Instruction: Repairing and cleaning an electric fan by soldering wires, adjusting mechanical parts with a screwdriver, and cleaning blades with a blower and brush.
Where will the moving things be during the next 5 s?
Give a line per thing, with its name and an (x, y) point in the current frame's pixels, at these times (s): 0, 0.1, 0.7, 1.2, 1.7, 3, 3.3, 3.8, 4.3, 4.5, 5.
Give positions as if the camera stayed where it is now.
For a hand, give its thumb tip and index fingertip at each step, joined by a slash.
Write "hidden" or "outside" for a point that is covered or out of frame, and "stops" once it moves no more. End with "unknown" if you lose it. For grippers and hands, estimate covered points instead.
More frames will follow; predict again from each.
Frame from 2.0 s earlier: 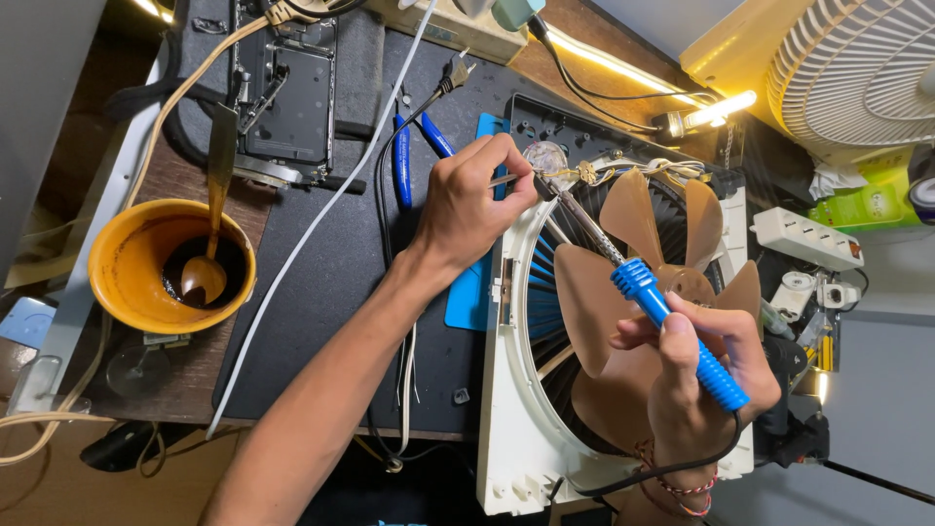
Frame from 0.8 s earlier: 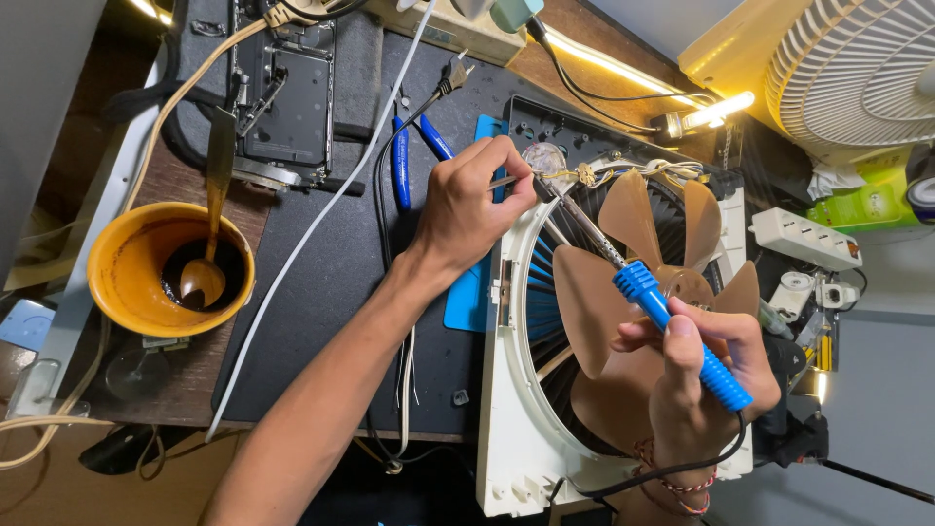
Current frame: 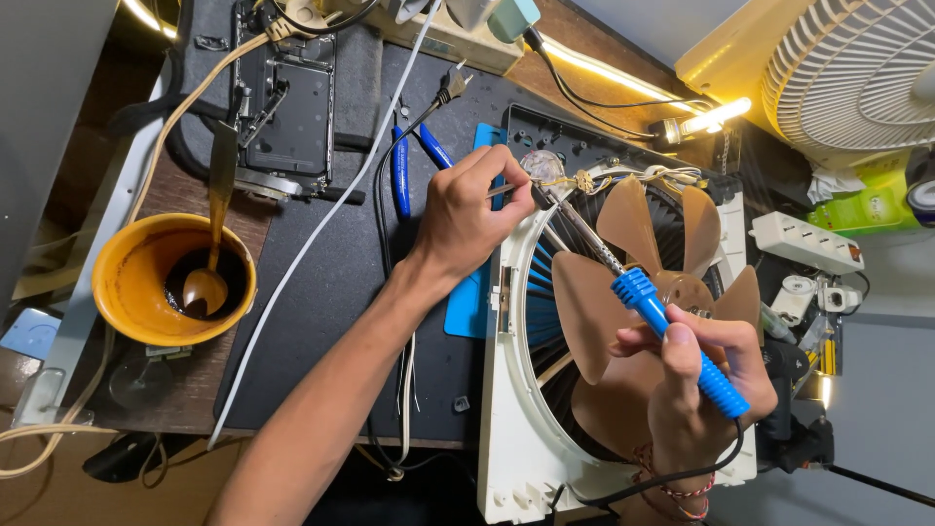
blue-handled soldering iron: (643, 297) (642, 296) (641, 299) (647, 306) (649, 307) (644, 308) (635, 301) (638, 300) (658, 306) (660, 304) (667, 300)
white fan power cord: (409, 355) (408, 355) (408, 357) (411, 354) (409, 347) (407, 349) (406, 349) (415, 336) (429, 321) (428, 324) (420, 327)
left hand: (514, 185)/(511, 192) (515, 184)/(512, 193) (516, 185)/(512, 192) (525, 197)/(516, 199) (515, 200)/(510, 201) (520, 211)/(514, 211) (519, 207)/(521, 203) (540, 208)/(545, 206) (537, 208)/(543, 206) (536, 207)/(542, 205) (525, 209)/(533, 210)
right hand: (678, 322)/(671, 321) (677, 321)/(670, 323) (675, 325)/(669, 327) (681, 331)/(675, 335) (686, 332)/(676, 333) (683, 333)/(670, 331) (670, 323)/(662, 325) (671, 319)/(663, 325) (699, 330)/(685, 332) (696, 329)/(688, 324) (689, 332)/(697, 330)

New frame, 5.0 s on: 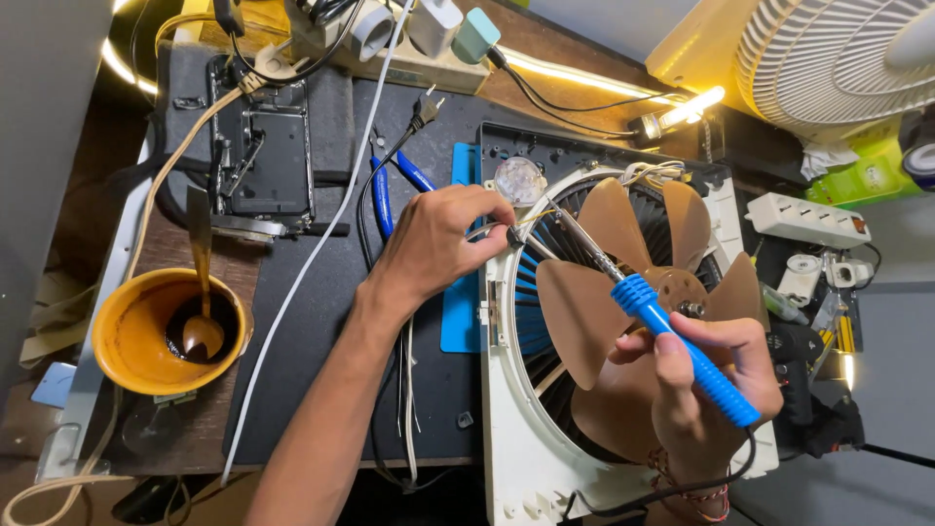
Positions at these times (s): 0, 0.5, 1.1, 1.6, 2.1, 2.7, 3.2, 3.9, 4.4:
blue-handled soldering iron: (643, 302) (614, 315) (603, 316) (603, 316) (597, 314) (595, 316) (590, 317) (585, 322) (583, 322)
right hand: (666, 332)/(676, 329) (647, 335)/(650, 337) (630, 335)/(637, 337) (633, 336)/(635, 342) (628, 339)/(636, 346) (624, 335)/(630, 342) (622, 339)/(629, 352) (610, 343)/(618, 360) (610, 343)/(614, 357)

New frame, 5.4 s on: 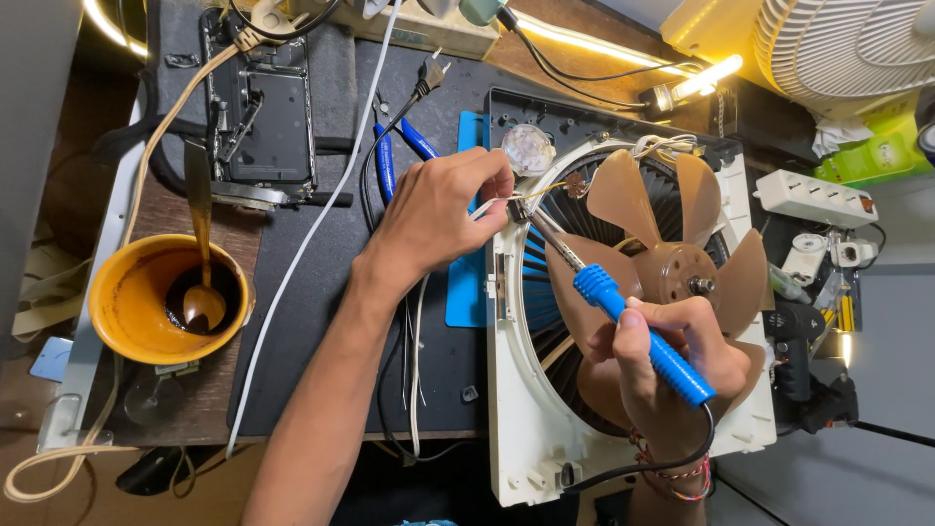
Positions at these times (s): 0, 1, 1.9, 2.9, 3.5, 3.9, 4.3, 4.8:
blue-handled soldering iron: (603, 291) (604, 291) (608, 293) (606, 279) (615, 272) (610, 276) (600, 283) (589, 296)
right hand: (632, 307)/(633, 325) (632, 307)/(633, 321) (639, 311)/(643, 331) (635, 283)/(643, 315) (652, 272)/(659, 307) (648, 276)/(659, 315) (632, 289)/(644, 326) (617, 309)/(622, 338)

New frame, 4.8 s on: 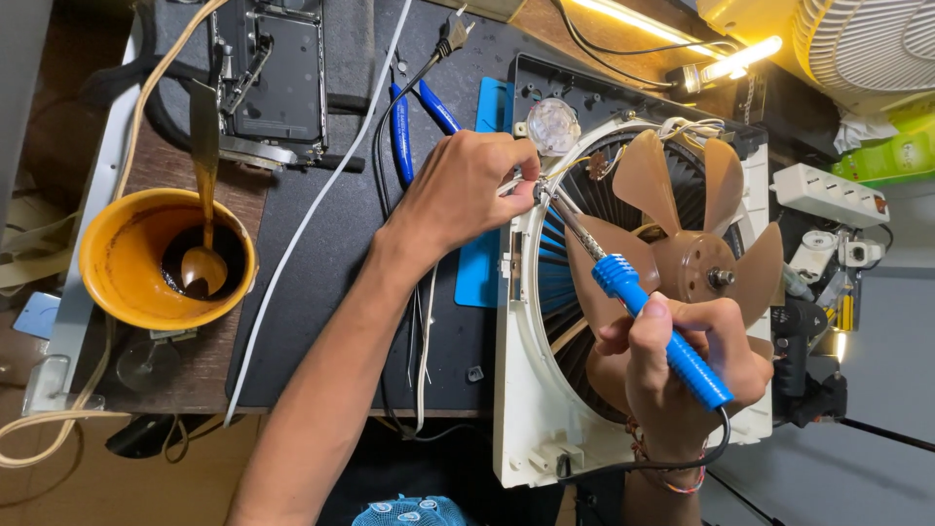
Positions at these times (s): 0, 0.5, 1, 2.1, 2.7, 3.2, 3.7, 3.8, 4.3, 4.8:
blue-handled soldering iron: (622, 282) (615, 284) (592, 297) (597, 296) (595, 297) (589, 300) (655, 293) (670, 295) (705, 314) (704, 401)
white fan power cord: (432, 288) (433, 290) (433, 291) (433, 293) (432, 293) (432, 295) (441, 285) (444, 280) (427, 269) (436, 310)
left hand: (523, 178)/(526, 180) (524, 180)/(527, 184) (522, 181)/(525, 183) (522, 182)/(527, 184) (521, 184)/(522, 186) (520, 184)/(521, 187) (534, 170)/(540, 174) (545, 168)/(543, 168) (534, 197)/(539, 203) (612, 253)/(582, 279)
right hand: (654, 297)/(654, 327) (647, 297)/(646, 335) (614, 325)/(620, 341) (609, 332)/(623, 319) (600, 339)/(605, 318) (598, 337)/(590, 328) (676, 334)/(661, 315) (682, 338)/(674, 319) (665, 360)/(657, 343) (638, 445)/(642, 386)

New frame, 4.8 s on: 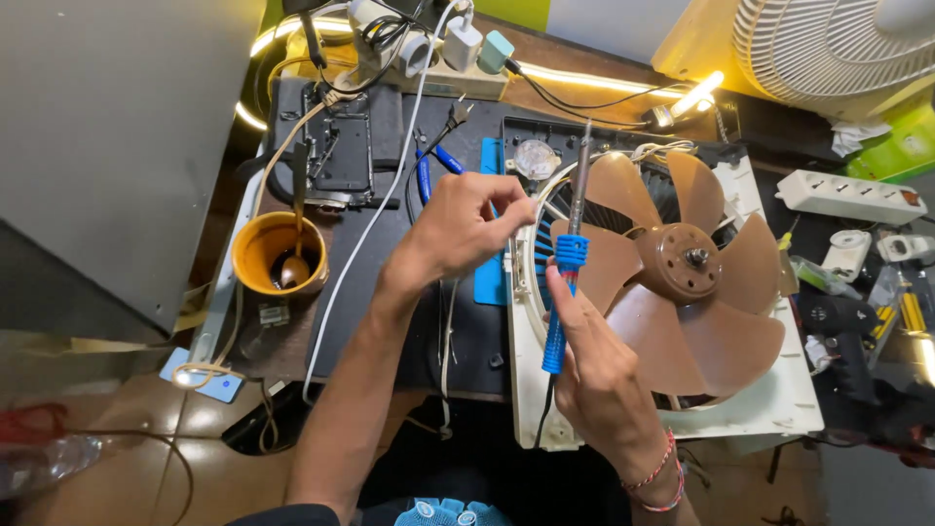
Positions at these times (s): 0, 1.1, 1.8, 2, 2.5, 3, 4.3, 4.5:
blue-handled soldering iron: (570, 257) (441, 306) (420, 306) (412, 303) (402, 317) (410, 315) stops
left hand: (534, 203)/(526, 230) (295, 524)/(312, 431) (386, 393)/(382, 376) (384, 387)/(379, 375) (392, 387)/(374, 374) (416, 353)/(391, 330) (372, 51)/(388, 29) (381, 47)/(391, 18)
right hand: (578, 340)/(555, 276) (361, 497)/(334, 434) (392, 379)/(378, 364) (390, 370)/(379, 355) (404, 383)/(389, 365) (497, 213)/(480, 198) (436, 109)/(448, 87) (432, 96)/(437, 85)

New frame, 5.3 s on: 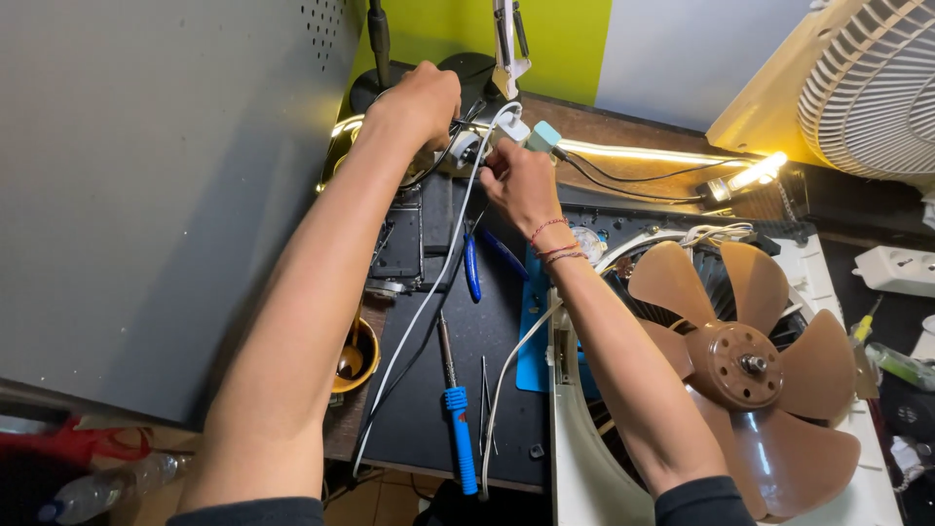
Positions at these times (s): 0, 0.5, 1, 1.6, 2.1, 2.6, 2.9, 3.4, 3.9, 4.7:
blue-handled soldering iron: (456, 400) (456, 400) (456, 400) (448, 413) (428, 417) (425, 394) (426, 402) (427, 406) (435, 406) (522, 468)
metal tweezers: (486, 406) (486, 406) (486, 406) (487, 426) (466, 364) (472, 372) (470, 354) stops
left hand: (424, 149)/(450, 115) (432, 141)/(442, 115) (493, 286)/(493, 268) (460, 457)/(439, 436) (428, 463)/(416, 460) (408, 428)/(405, 431) (407, 431)/(410, 430) (404, 431)/(414, 423) (426, 424)/(419, 416) (654, 491)/(640, 516)
right hand: (494, 169)/(491, 176) (474, 173)/(482, 167) (519, 345)/(507, 346) (497, 390)/(486, 388) (501, 351)/(506, 351) (516, 380)/(524, 386) (491, 390)/(502, 384) (489, 395)/(493, 379) (483, 460)/(488, 443) outside

